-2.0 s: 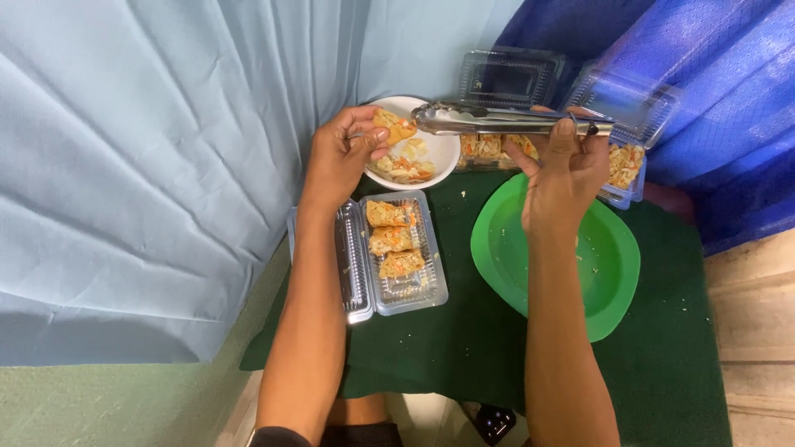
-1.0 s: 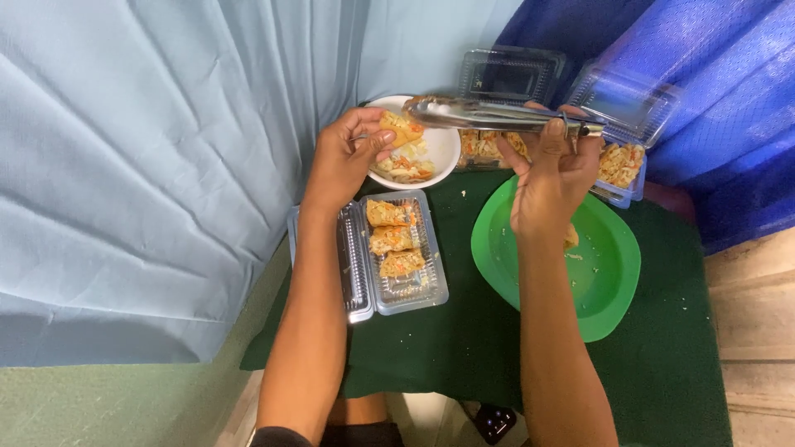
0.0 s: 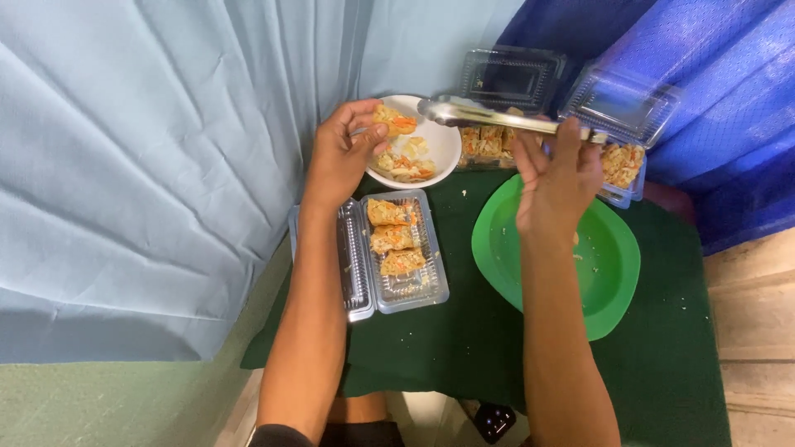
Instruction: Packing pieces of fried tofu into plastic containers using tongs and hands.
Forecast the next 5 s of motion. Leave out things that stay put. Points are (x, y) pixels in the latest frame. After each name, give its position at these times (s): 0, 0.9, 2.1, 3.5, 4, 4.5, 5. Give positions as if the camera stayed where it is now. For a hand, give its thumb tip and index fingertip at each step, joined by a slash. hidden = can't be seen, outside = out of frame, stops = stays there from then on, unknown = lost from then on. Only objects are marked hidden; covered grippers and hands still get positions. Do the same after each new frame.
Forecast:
metal tongs: (509, 120) (501, 133) (495, 128) (452, 117) (479, 107) (468, 110) (511, 74)
stuffed fried tofu piece: (394, 122) (399, 130) (405, 137) (379, 110) (381, 110) (381, 109) (385, 117)
left hand: (385, 126)/(378, 105) (397, 136)/(389, 116) (400, 140)/(391, 120) (373, 121)/(363, 100) (376, 122)/(363, 100) (374, 122)/(364, 101) (377, 128)/(371, 103)
right hand: (579, 123)/(572, 126) (552, 118)/(557, 130) (550, 119)/(557, 118) (458, 111)/(478, 90) (490, 95)/(514, 81) (476, 96)/(490, 80) (543, 59)/(564, 43)

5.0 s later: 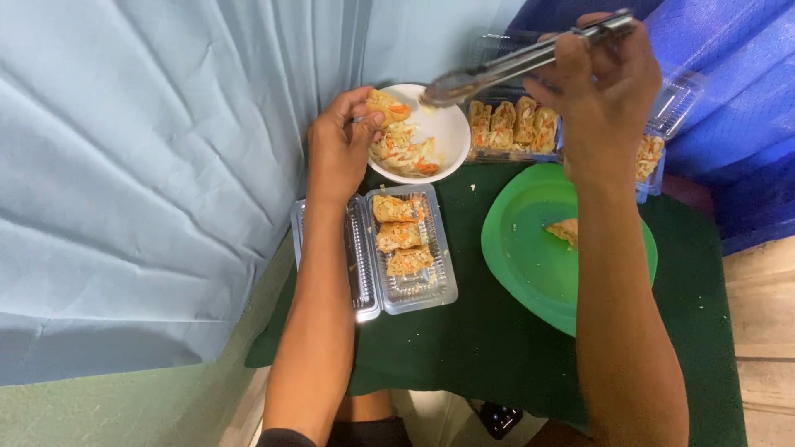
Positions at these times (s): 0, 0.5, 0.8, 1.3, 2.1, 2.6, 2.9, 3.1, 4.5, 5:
metal tongs: (524, 61) (496, 76) (496, 75) (514, 75) (496, 86) (526, 89) (484, 105) (476, 101) (506, 72) (502, 77)
left hand: (379, 120)/(372, 93) (387, 125)/(383, 101) (387, 126)/(383, 99) (389, 125)/(383, 99) (392, 129)/(386, 102) (383, 121)/(374, 95) (376, 117)/(366, 94) (374, 116)/(365, 93) (388, 124)/(382, 99) (388, 124)/(383, 98)
right hand: (561, 44)/(584, 25) (536, 67)/(559, 46) (551, 67)/(561, 46) (587, 65)/(579, 72) (550, 68)/(558, 69) (579, 74)/(592, 72) (502, 90)/(529, 72) (502, 84)/(525, 70) (564, 61)/(583, 38) (564, 66)/(580, 45)

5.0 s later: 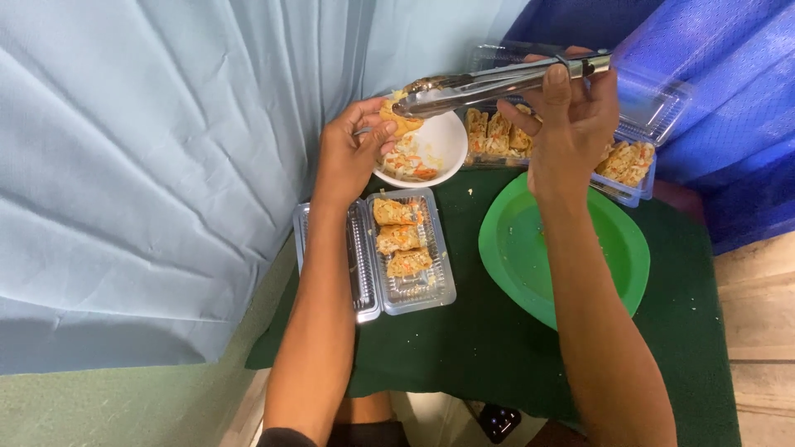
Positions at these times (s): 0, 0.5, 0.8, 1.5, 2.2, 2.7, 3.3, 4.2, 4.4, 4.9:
metal tongs: (501, 84) (504, 90) (513, 88) (490, 105) (492, 100) (491, 97) (485, 110) (450, 99) (443, 106) (435, 114)
stuffed fried tofu piece: (400, 118) (396, 112) (396, 116) (399, 117) (401, 122) (403, 119) (384, 100) (379, 98) stops
left hand: (392, 129)/(386, 105) (391, 127)/(384, 103) (390, 128)/(383, 102) (396, 124)/(384, 101) (395, 134)/(389, 110) (396, 127)/(385, 107) (381, 114)/(365, 91) (373, 112)/(360, 91) stops
right hand: (558, 75)/(573, 56) (551, 89)/(573, 61) (568, 89)/(591, 61) (549, 88)/(551, 107) (544, 81)/(545, 86) (556, 84)/(554, 105) (515, 97)/(535, 91) (461, 87)/(488, 60) (469, 95)/(487, 74) (456, 110)/(468, 88)

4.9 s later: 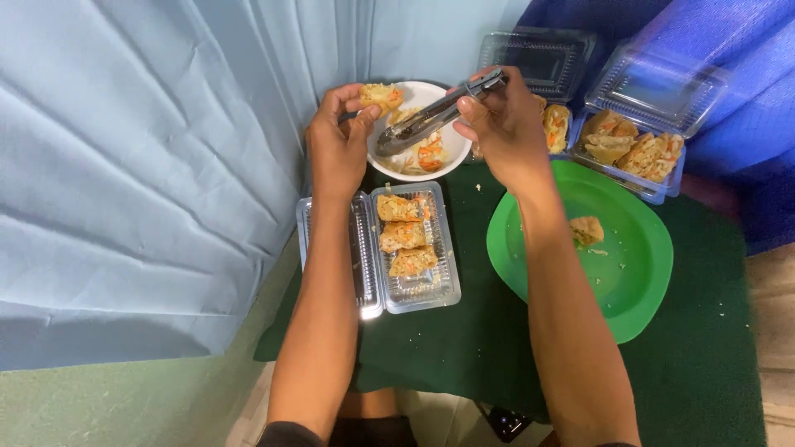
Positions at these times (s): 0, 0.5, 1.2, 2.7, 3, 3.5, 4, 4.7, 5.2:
metal tongs: (440, 110) (477, 102) (502, 71) (492, 88) (495, 87) (499, 86) (527, 75) (498, 90) (495, 93)
stuffed fried tofu piece: (380, 97) (381, 97) (395, 107) (396, 105) (399, 107) (400, 111) (400, 107) (385, 100) (386, 101)
left hand: (375, 111)/(362, 92) (375, 111)/(362, 89) (390, 120)/(381, 93) (392, 120)/(383, 93) (395, 122)/(386, 96) (396, 127)/(388, 100) (392, 121)/(383, 97) (380, 115)/(369, 93) (382, 115)/(369, 95)
right hand: (462, 106)/(475, 82) (500, 87)/(515, 71) (558, 59)/(572, 43) (558, 70)/(552, 85) (558, 66)/(561, 79) (556, 65)/(561, 75) (598, 58)/(592, 70) (518, 75)/(545, 59) (512, 75)/(542, 60)

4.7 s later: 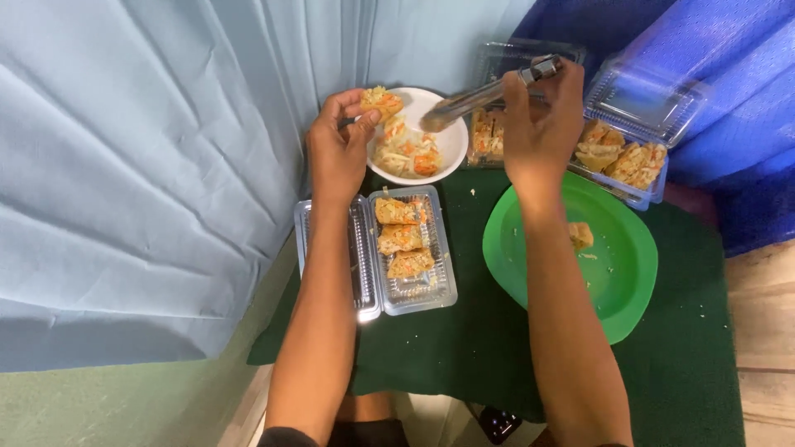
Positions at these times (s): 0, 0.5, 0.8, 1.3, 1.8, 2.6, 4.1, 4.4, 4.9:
metal tongs: (489, 94) (487, 97) (476, 99) (462, 104) (474, 105) (499, 73) (477, 104) (478, 110) (510, 87)
stuffed fried tofu piece: (380, 103) (381, 104) (380, 103) (380, 103) (380, 103) (394, 112) stops
left hand: (375, 117)/(364, 96) (377, 118)/(364, 98) (376, 117)/(362, 95) (376, 117)/(362, 95) (376, 115)/(362, 95) (389, 126)/(381, 99) (384, 120)/(372, 96) stops
right hand: (509, 80)/(534, 65) (503, 80)/(531, 66) (488, 83)/(517, 71) (473, 92)/(501, 77) (487, 93)/(511, 76) (553, 58)/(575, 48) (488, 96)/(513, 66) (489, 99)/(509, 73) (539, 72)/(564, 55)

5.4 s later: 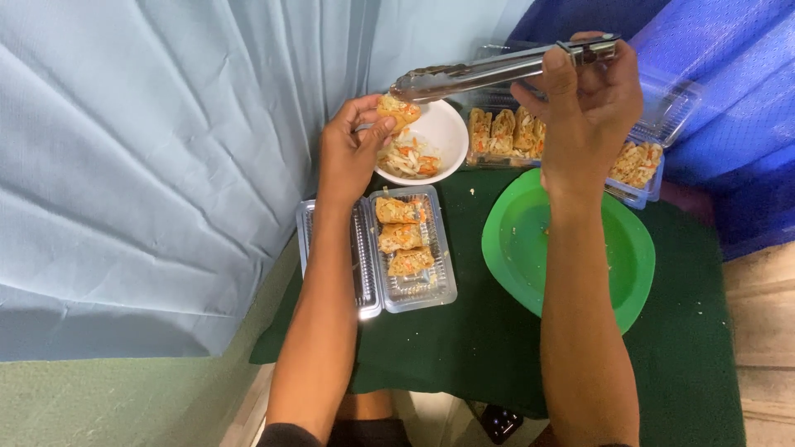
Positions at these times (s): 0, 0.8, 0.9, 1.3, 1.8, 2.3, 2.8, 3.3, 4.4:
metal tongs: (503, 70) (487, 105) (478, 107) (498, 105) (513, 70) (518, 64) (479, 96) (486, 101) (501, 83)
right hand: (556, 56)/(576, 43) (509, 89)/(534, 72) (499, 92)/(528, 75) (518, 88)/(537, 74) (563, 57)/(585, 42) (576, 50)/(597, 40) (541, 82)/(535, 93) (547, 84)/(546, 103) (556, 59)/(570, 57)

